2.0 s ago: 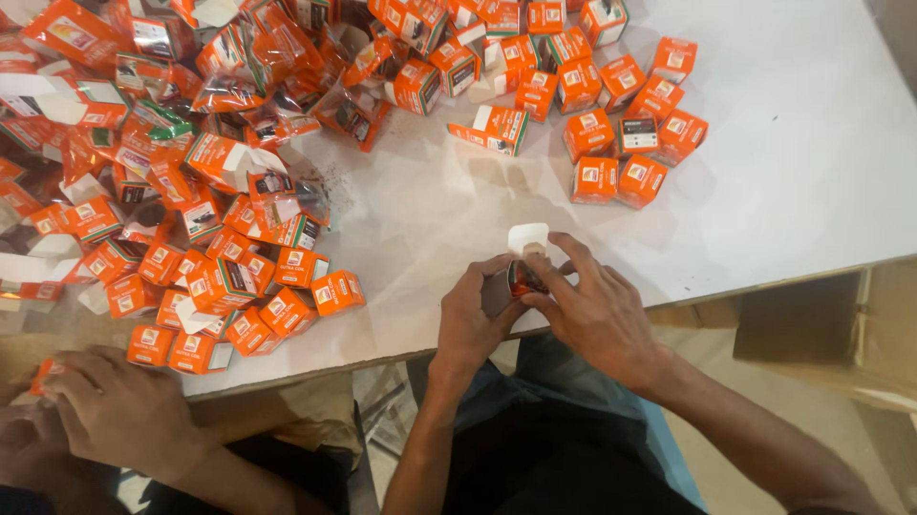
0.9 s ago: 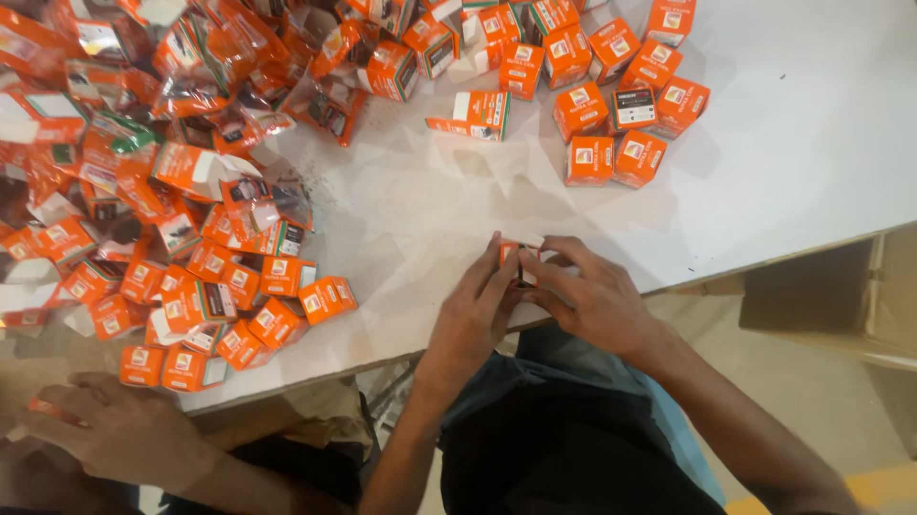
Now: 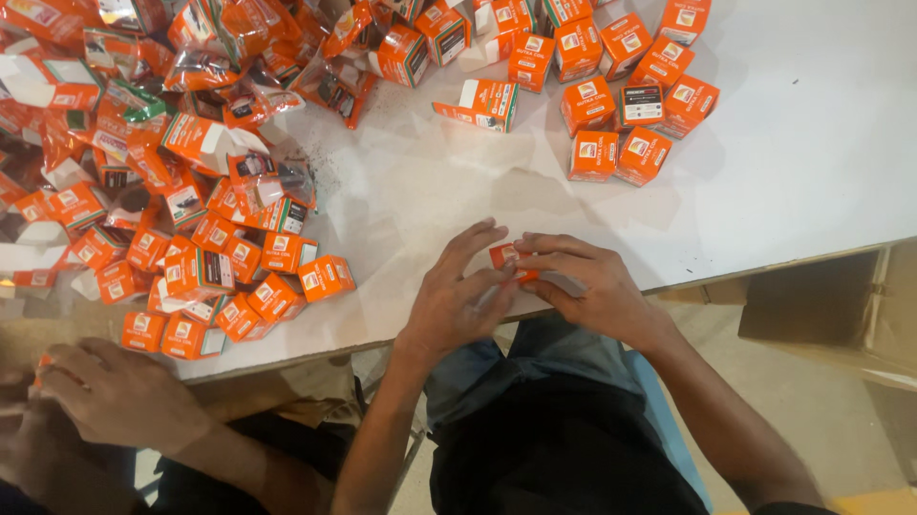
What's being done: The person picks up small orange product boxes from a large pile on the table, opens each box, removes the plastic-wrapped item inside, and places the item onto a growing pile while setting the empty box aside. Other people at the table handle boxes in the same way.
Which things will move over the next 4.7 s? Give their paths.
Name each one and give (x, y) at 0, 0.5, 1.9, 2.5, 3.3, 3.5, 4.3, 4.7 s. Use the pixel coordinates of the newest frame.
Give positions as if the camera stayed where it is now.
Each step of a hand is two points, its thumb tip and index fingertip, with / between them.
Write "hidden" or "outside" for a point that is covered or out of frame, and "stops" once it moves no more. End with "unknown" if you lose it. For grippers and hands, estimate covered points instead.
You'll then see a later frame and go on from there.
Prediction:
small orange carton: (513, 263) (509, 261) hidden (560, 173) stops
small orange carton: (480, 104) (480, 104) (427, 237) (474, 252) (533, 258) (527, 270) (511, 271) (523, 259)
orange plastic-wrapped item: (335, 86) (335, 86) (336, 88) (541, 225) (543, 246) (537, 268) (523, 264) (526, 263)
left hand: (513, 289)/(513, 269) (516, 280)/(510, 265) (444, 245)/(427, 199) (493, 276)/(471, 267) (550, 275)/(546, 190) (549, 289)/(540, 198) (547, 289)/(478, 210) (530, 288)/(501, 246)
right hand: (528, 288)/(518, 259) (527, 275)/(524, 260) (345, 128)/(299, 46) (533, 246)/(532, 210) (546, 270)/(548, 239) (541, 304)/(551, 231) (537, 282)/(532, 249) (519, 299)/(528, 245)

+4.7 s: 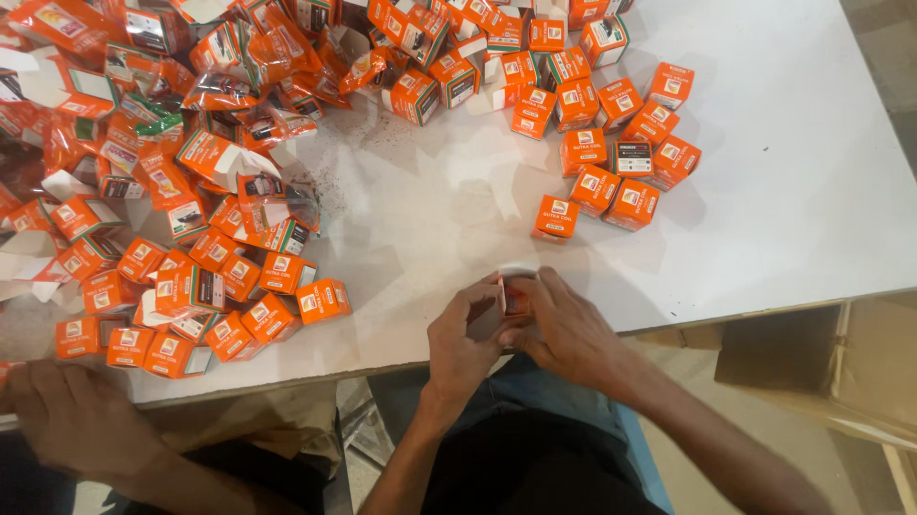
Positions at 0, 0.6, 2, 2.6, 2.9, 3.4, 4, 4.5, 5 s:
small orange carton: (516, 296) (520, 299) (512, 310) (526, 281) (546, 232) (583, 139) stops
small orange carton: (413, 96) (413, 96) (413, 96) (413, 96) (413, 96) (429, 131) (506, 208) (460, 199) (462, 177)
orange plastic-wrapped item: hidden hidden hidden hidden hidden hidden (529, 155) (512, 212) (484, 215)
closed orange carton: (583, 150) (583, 150) (583, 150) (583, 150) (585, 126) (618, 81) stops
closed orange carton: (632, 203) (632, 203) (632, 203) (632, 203) (636, 172) (664, 142) stops
orange carton with black-and-white label: (633, 157) (633, 157) (633, 157) (633, 157) (663, 135) (701, 108) stops
closed orange carton: (675, 162) (675, 162) (675, 162) (675, 162) (699, 158) stops
closed orange carton: (651, 124) (651, 124) (651, 124) (651, 124) (672, 102) (700, 72) stops
closed orange carton: (669, 84) (669, 84) (669, 84) (669, 84) (676, 67) (688, 38) stops
left hand: (520, 324)/(494, 282) (511, 326)/(513, 286) (509, 328)/(503, 315) (510, 307)/(517, 274) (569, 243)/(581, 167) (382, 70)/(388, 53) (540, 246)/(473, 181) (452, 212)/(481, 175) (483, 188)/(417, 120)
right hand: (508, 335)/(519, 282) (529, 333)/(524, 297) (523, 325)/(520, 310) (522, 306)/(517, 275) (543, 217)/(553, 135) (452, 184)/(468, 83) (536, 141)/(519, 105) (482, 237)/(469, 153) (457, 214)/(470, 134)

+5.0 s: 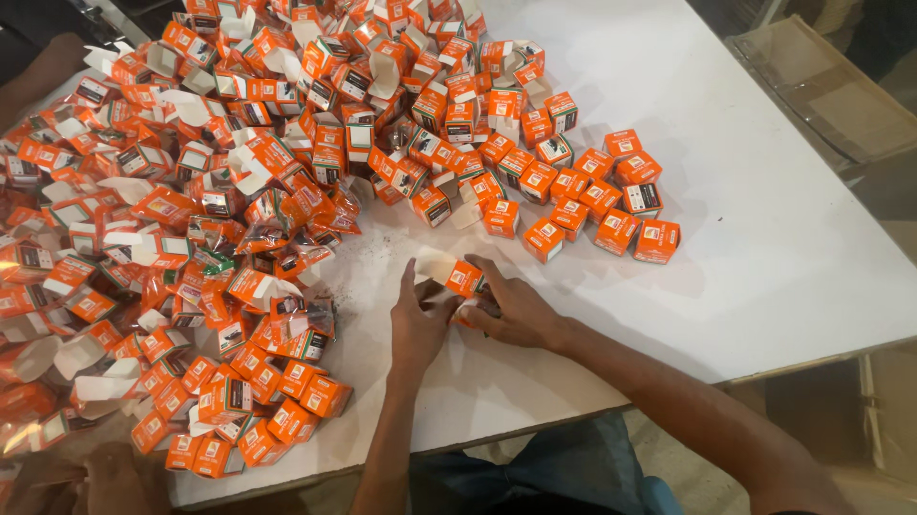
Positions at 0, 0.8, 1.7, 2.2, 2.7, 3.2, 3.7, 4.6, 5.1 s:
small orange carton: (458, 278) (469, 290) (497, 300) (495, 308) (503, 309) (505, 299) (492, 297) stops
orange plastic-wrapped item: (473, 310) (518, 271) (509, 288) (507, 300) (514, 307) (516, 287) (491, 292) stops
left hand: (472, 287)/(413, 239) (488, 294)/(467, 255) (504, 323)/(492, 269) (513, 324)/(495, 267) (512, 320)/(495, 265) (519, 316)/(496, 267) (509, 316)/(497, 301) (509, 314)/(498, 279) (509, 317)/(488, 262)
right hand: (447, 313)/(454, 245) (493, 276)/(515, 215) (530, 324)/(522, 292) (515, 326)/(503, 297) (517, 323)/(507, 292) (523, 308)/(513, 280) (506, 343)/(477, 286) (475, 296)/(487, 283) (475, 307)/(484, 298)

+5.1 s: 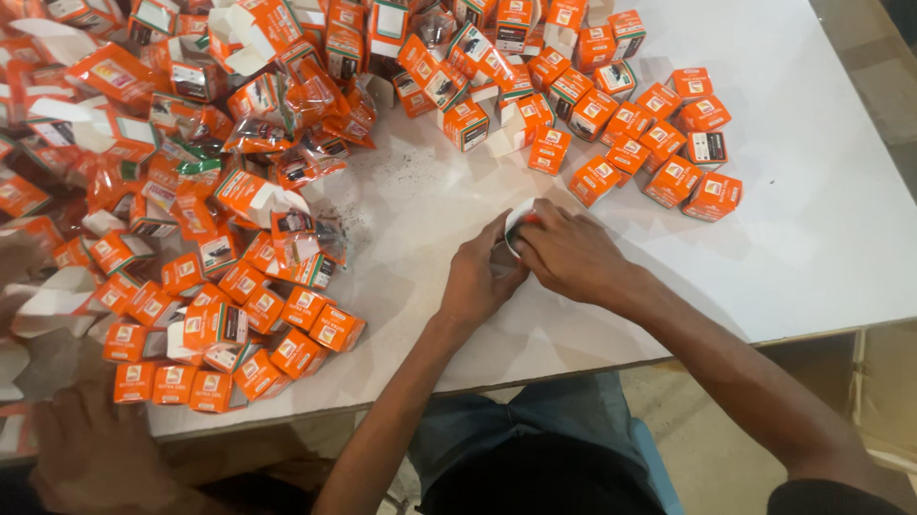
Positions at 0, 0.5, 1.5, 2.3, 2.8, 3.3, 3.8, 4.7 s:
small orange carton: (517, 236) (514, 230) (472, 202) (478, 204) (478, 205) (486, 165) stops
small orange carton: hidden hidden hidden (299, 264) (299, 264) (299, 264) (309, 258) (515, 304)
orange plastic-wrapped item: hidden hidden hidden hidden hidden hidden (404, 233) (520, 307)
left hand: (539, 259)/(524, 196) (525, 244)/(504, 190) (487, 199)/(473, 177) (487, 223)/(486, 199) (501, 239)/(487, 214) (262, 198)/(291, 174) (354, 264)/(324, 214) (528, 341)/(516, 276)
right hand: (504, 244)/(512, 236) (488, 273)/(503, 227) (459, 211)/(456, 177) (466, 217)/(451, 200) (471, 235)/(451, 206) (423, 216)/(390, 170) (391, 237)/(357, 188) (546, 330)/(527, 300)

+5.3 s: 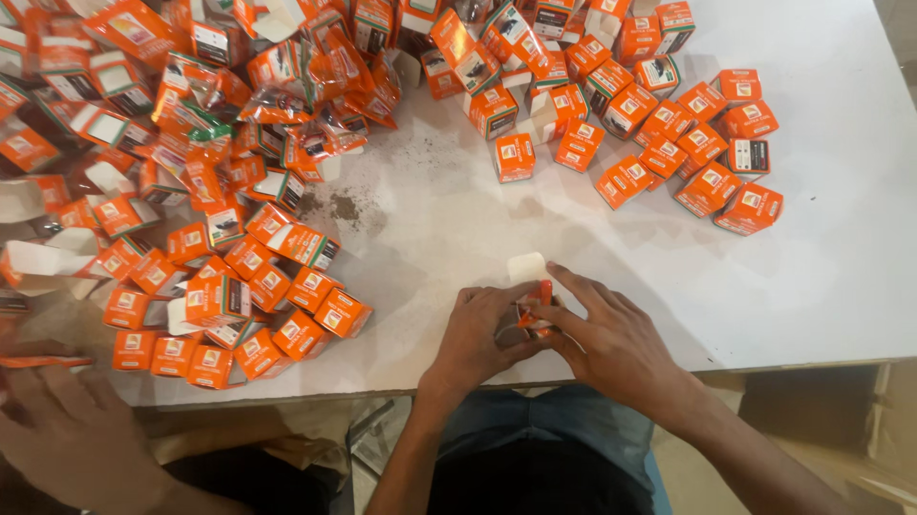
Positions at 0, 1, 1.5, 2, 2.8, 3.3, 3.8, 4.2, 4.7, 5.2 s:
small orange carton: (530, 306) (528, 300) (530, 305) (527, 303) (529, 318) (531, 314) (530, 312) (530, 307) (533, 315) (580, 273)
left hand: (544, 346)/(534, 287) (534, 337)/(508, 285) (527, 332)/(502, 291) (520, 334)/(523, 302) (526, 348)/(529, 321) (534, 346)/(518, 338) (530, 346)/(521, 331) (526, 333)/(518, 323) (528, 353)/(524, 329) (539, 361)/(537, 334)
right hand: (542, 341)/(532, 307) (516, 360)/(529, 303) (522, 353)/(523, 296) (530, 345)/(533, 303) (535, 338)/(533, 307) (543, 341)/(540, 327) (540, 343)/(533, 322) (538, 323)/(537, 309) (543, 347)/(536, 323) (553, 142)/(572, 107)

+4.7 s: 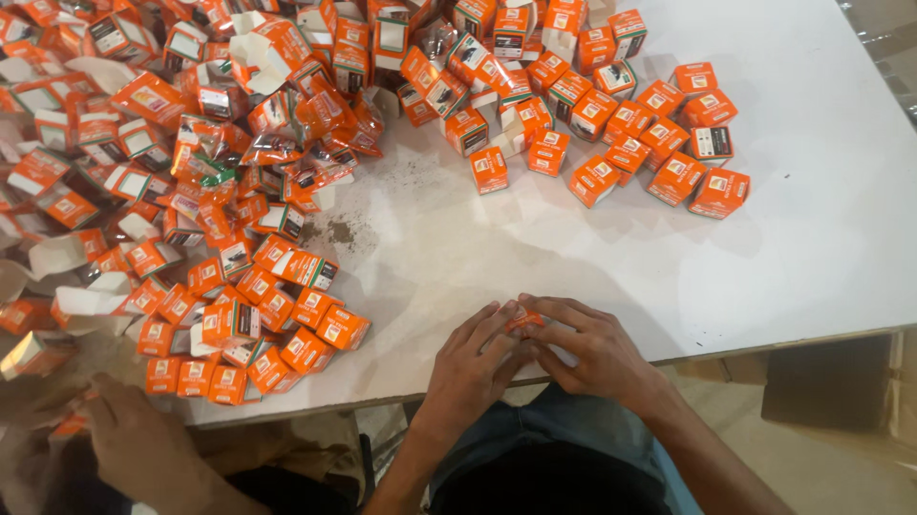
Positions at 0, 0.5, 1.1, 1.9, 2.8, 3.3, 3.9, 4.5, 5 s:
small orange carton: (523, 318) (563, 273) (614, 214) stops
small orange carton: (526, 120) (526, 120) (447, 305) (509, 394) (545, 330) (548, 335) (539, 333) (530, 317) (527, 314)
orange plastic-wrapped item: (321, 175) (321, 175) (321, 175) (314, 169) (563, 324) (553, 331) (544, 332) (530, 320) (527, 316)
left hand: (525, 355)/(518, 332) (534, 362)/(529, 335) (506, 341)/(414, 296) (543, 415)/(497, 370) (566, 358)/(537, 322) (581, 367)/(547, 313) (569, 359)/(540, 310) (543, 342)/(516, 294) (524, 322)/(506, 300)
right hand: (539, 348)/(527, 326) (520, 154)/(534, 121) (444, 316)/(483, 303) (313, 164)/(297, 148) (605, 375)/(548, 317) (584, 347)/(556, 327) (583, 351)/(541, 323) (541, 349)/(532, 312) (533, 335)/(543, 291)

